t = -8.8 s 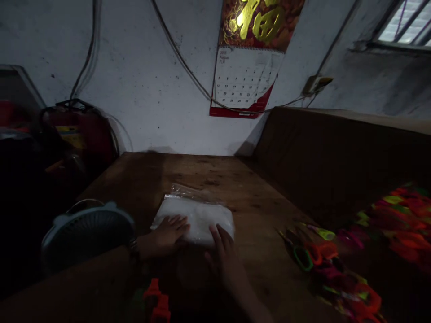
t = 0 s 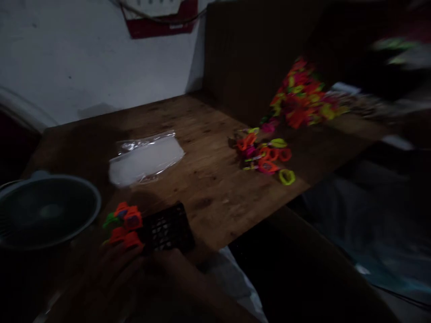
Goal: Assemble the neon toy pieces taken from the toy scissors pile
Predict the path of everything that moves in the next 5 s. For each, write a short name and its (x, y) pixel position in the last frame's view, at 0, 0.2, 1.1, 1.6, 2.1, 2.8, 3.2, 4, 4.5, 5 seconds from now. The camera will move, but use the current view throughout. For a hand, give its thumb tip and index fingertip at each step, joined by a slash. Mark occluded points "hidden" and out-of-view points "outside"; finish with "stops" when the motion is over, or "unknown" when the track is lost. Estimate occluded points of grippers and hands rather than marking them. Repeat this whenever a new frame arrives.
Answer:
pink toy watch pen: (265, 170) (265, 170) (220, 179) (181, 195) (153, 198) (152, 201) (152, 200) (148, 202) stops
orange toy watch pen: (267, 165) (267, 165) (267, 165) (267, 165) (267, 165) (267, 165) (267, 165) (259, 172) (236, 180) (215, 171)
right hand: (154, 262)/(147, 258) (237, 179)/(237, 169) (228, 184)/(227, 179) (175, 207)/(171, 198) (150, 210)/(150, 206) (151, 213)/(147, 214) (152, 213)/(150, 213) (239, 174)/(236, 166) (217, 178)/(224, 173) (214, 188)/(217, 184)

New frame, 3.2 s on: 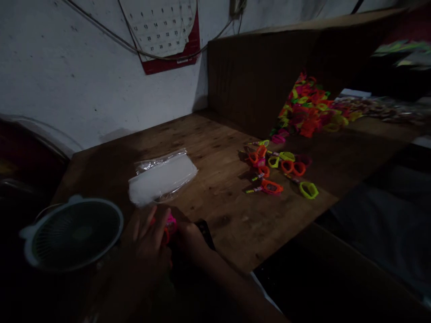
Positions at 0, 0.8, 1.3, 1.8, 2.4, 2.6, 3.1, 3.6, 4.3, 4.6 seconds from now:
orange toy watch pen: (271, 188) (277, 187) (254, 197) (230, 188) (196, 216) (184, 240) (171, 248) stops
pink toy watch pen: hidden hidden hidden (249, 189) (249, 189) (249, 189) (249, 189) (254, 192) (187, 263) (178, 265)
left hand: (160, 241)/(167, 211) (157, 234)/(161, 214) (158, 233)/(162, 216) (154, 235)/(159, 221) (172, 271)/(168, 250) (168, 270)/(165, 251) (161, 254)/(153, 233) (162, 253)/(165, 233) (159, 282)/(163, 265) (155, 279)/(156, 265)
right hand: (170, 234)/(168, 235) (255, 190)/(251, 182) (233, 195)/(239, 190) (231, 206)/(233, 202) (189, 231)/(186, 226) (176, 252)/(173, 252) (169, 250)/(163, 255) (230, 202)/(225, 191) (179, 278)/(176, 272) (176, 275)/(169, 277)

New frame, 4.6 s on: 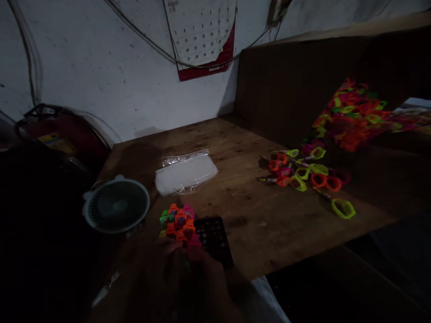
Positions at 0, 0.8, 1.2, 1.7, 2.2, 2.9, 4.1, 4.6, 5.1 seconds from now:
orange toy watch pen: (281, 181) (281, 181) (278, 179) (241, 201) (226, 191) (203, 211) (196, 212) stops
orange toy watch pen: (273, 166) (273, 166) (273, 166) (273, 166) (273, 166) (273, 166) (273, 166) (247, 183) (222, 198)
left hand: (178, 251)/(179, 240) (189, 249)/(194, 239) (191, 246)/(193, 236) (193, 250)/(193, 236) (182, 233)/(183, 219) (184, 222)/(192, 219) (189, 212)/(195, 205) unknown
right hand: (191, 257)/(184, 258) (216, 233)/(212, 229) (259, 182)/(262, 176) (229, 201)/(235, 198) (226, 200)/(228, 198) (195, 222)/(195, 217) unknown

